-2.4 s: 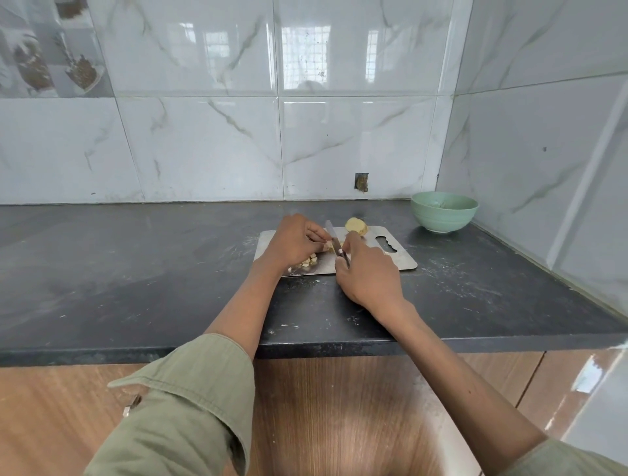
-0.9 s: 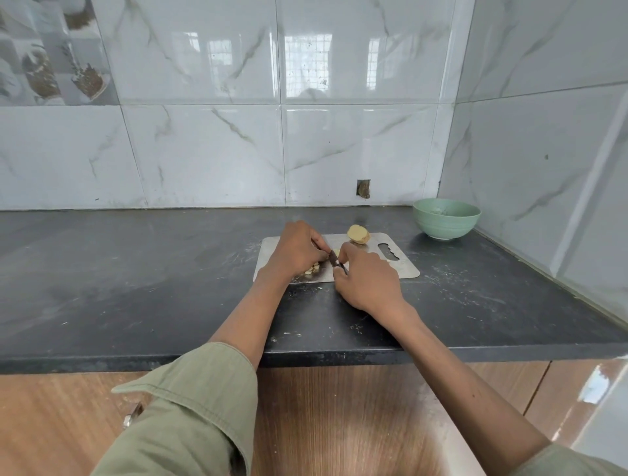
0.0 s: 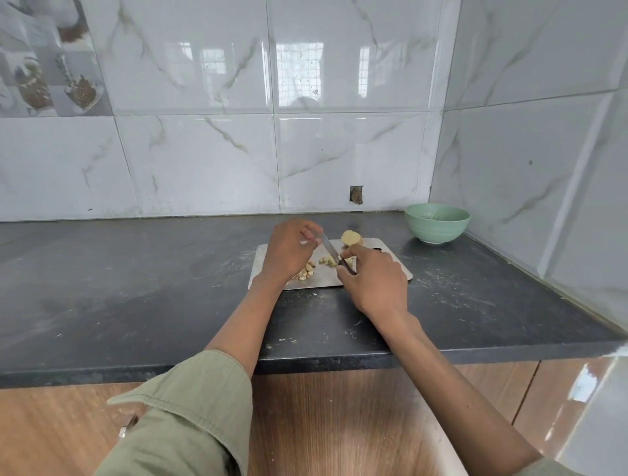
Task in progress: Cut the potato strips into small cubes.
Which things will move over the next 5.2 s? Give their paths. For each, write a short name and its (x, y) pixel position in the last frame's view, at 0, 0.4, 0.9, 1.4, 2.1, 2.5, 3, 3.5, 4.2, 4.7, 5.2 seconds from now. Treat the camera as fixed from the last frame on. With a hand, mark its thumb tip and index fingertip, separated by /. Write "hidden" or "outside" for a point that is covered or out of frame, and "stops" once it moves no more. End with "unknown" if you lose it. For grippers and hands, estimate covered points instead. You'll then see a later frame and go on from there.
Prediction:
black-handled kitchen knife: (337, 257) (340, 251) (363, 245) (376, 237) (369, 257) (359, 262) (314, 268) (319, 259) (318, 255) stops
bunch of potato strips: (329, 262) (329, 262) (329, 262) (329, 262) (329, 262) (329, 262) (317, 266) (307, 269) (308, 273) hidden hidden
left hand: (318, 243)/(322, 234) (327, 256)/(337, 254) (329, 247)/(328, 256) (323, 235)/(322, 251) (294, 220)/(295, 248) (296, 225)/(296, 252) (305, 231)/(303, 250) (296, 238)/(302, 249) (305, 235)/(307, 250) (304, 241)/(303, 242) (302, 244)/(300, 235)
right hand: (343, 263)/(343, 253) (349, 254)/(351, 248) (390, 246)/(385, 240) (409, 253)/(405, 241) (391, 268)/(392, 260) (371, 268)/(376, 274) (315, 270)/(322, 271) (327, 263)/(333, 270) stops

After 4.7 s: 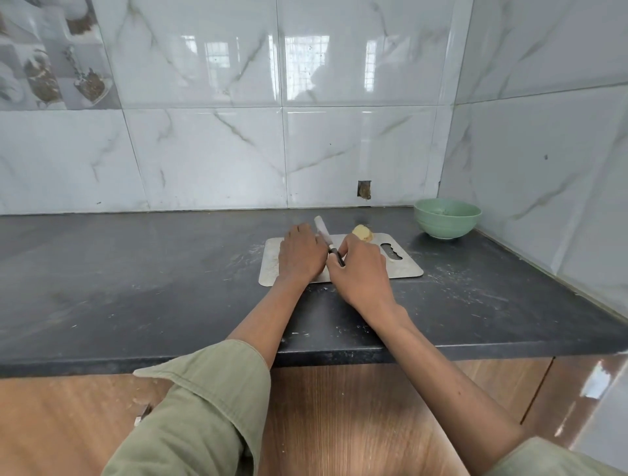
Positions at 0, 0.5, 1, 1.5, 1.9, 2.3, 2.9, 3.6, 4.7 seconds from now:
black-handled kitchen knife: (331, 245) (330, 244) (350, 205) (376, 203) (368, 208) (371, 208) (365, 212) (365, 250) (363, 253)
thick potato slice: hidden hidden hidden hidden (365, 233) (363, 231) (347, 231) (352, 255) (351, 254)
left hand: (315, 236)/(313, 236) (312, 239)/(310, 229) (316, 234)/(319, 232) (368, 235)/(363, 220) (368, 246)/(364, 226) (373, 246)/(363, 221) (354, 235)/(347, 230) (356, 263)/(348, 251) (357, 257)/(350, 252)
right hand: (337, 254)/(342, 261) (338, 253)/(343, 260) (369, 220)/(369, 220) (387, 223)/(387, 221) (383, 226)/(382, 224) (382, 226)/(382, 225) (381, 224)/(379, 222) (380, 257)/(379, 266) (371, 259)/(371, 253)

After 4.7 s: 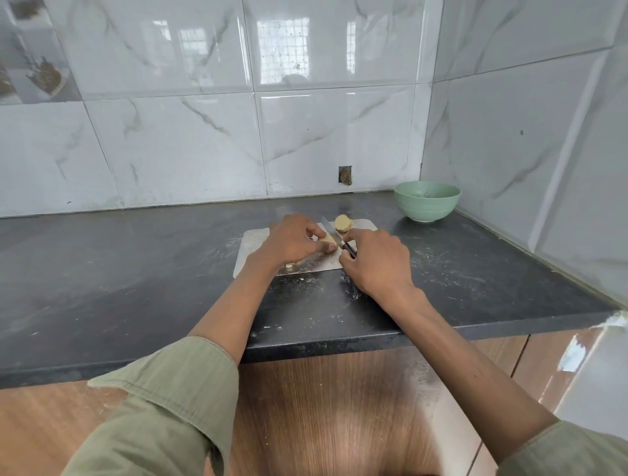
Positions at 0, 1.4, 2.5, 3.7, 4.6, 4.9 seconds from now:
right hand: (347, 246)/(348, 240) (346, 253)/(347, 244) (346, 245)/(347, 237) (344, 247)/(348, 242) (339, 253)/(340, 246) (337, 253)/(338, 246)

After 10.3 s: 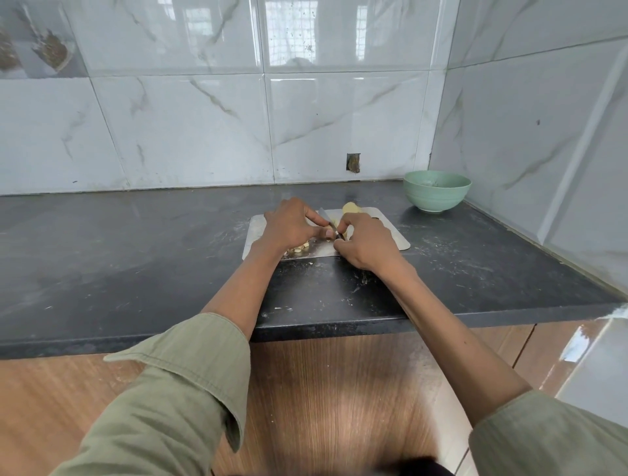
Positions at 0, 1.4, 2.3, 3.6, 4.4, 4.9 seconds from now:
left hand: (339, 231)/(329, 223) (333, 234)/(327, 227) (334, 231)/(328, 225) (330, 236)/(333, 230) (324, 238)/(328, 231) (322, 238)/(324, 232)

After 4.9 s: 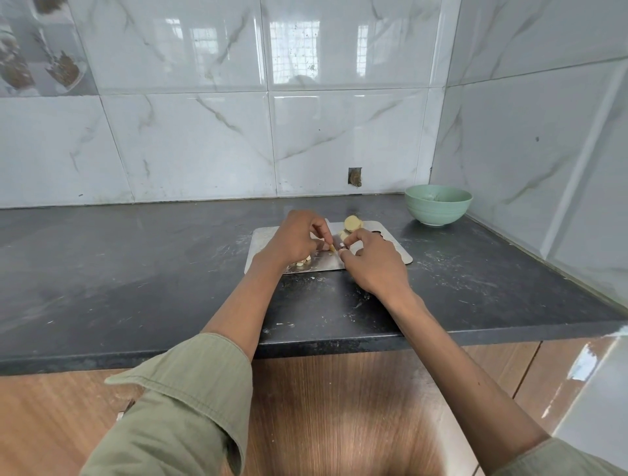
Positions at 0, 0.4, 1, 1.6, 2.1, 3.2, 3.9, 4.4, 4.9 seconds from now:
left hand: (324, 252)/(326, 246) (326, 251)/(326, 242) (327, 252)/(326, 244) (329, 251)/(327, 244) (323, 252)/(324, 244) (324, 252)/(324, 245) (325, 249)/(325, 243) (340, 250)/(351, 241) (335, 245)/(337, 235)

